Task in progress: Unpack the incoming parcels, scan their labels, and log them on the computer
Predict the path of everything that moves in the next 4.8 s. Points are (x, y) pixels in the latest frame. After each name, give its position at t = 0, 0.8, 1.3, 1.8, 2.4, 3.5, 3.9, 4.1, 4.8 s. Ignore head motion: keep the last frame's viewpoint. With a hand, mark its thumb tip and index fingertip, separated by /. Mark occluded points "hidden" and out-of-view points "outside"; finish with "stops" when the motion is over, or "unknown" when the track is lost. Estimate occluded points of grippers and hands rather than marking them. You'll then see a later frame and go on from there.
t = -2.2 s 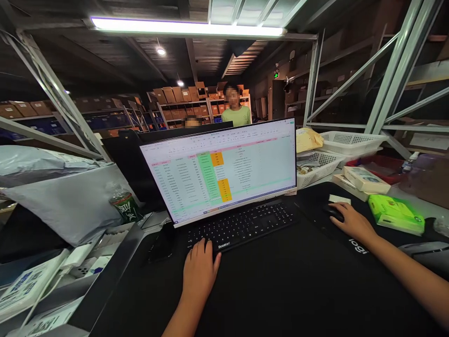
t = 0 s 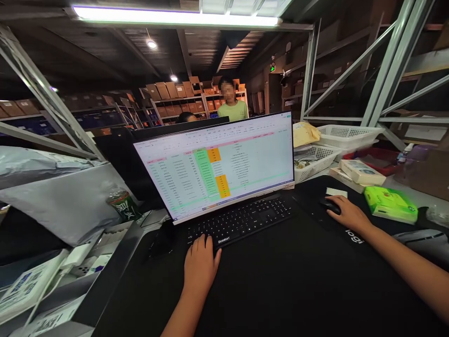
right hand: (328, 209)/(324, 199) (331, 206)/(329, 196) (331, 204)/(332, 193) (336, 207)/(333, 195) (329, 207)/(325, 197) (328, 207)/(325, 198) (328, 207)/(328, 199) (328, 208)/(327, 197) (327, 209)/(322, 200)

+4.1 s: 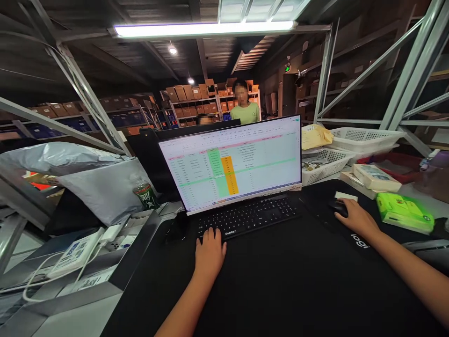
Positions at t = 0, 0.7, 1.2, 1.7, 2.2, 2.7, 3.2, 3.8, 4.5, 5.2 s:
left hand: (219, 242)/(217, 230) (220, 242)/(217, 230) (220, 242)/(217, 230) (220, 241)/(218, 229) (220, 239)/(218, 229) (221, 238)/(217, 228) (221, 238)/(217, 229) (222, 238)/(216, 229) (223, 237)/(217, 229) (195, 240)/(200, 234)

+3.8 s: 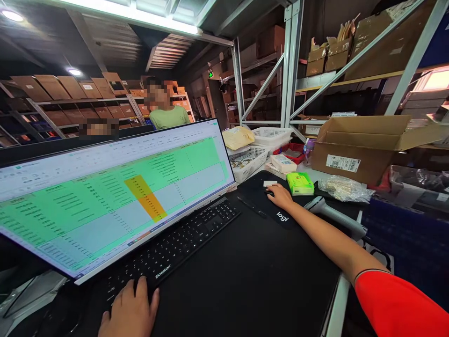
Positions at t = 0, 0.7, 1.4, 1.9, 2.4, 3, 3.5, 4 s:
left hand: (150, 289)/(140, 280) (150, 288)/(141, 280) (96, 323)/(108, 305) (107, 315)/(111, 305) (108, 309)/(111, 310) (107, 314)/(113, 308) (101, 318)/(110, 309) (103, 312)/(110, 305)
right hand: (269, 195)/(265, 191) (269, 195)/(266, 192) (268, 195)/(267, 193) (269, 196)/(267, 189) (239, 222)/(232, 212) (226, 237)/(217, 231) (229, 235)/(219, 226) (269, 198)/(268, 189)

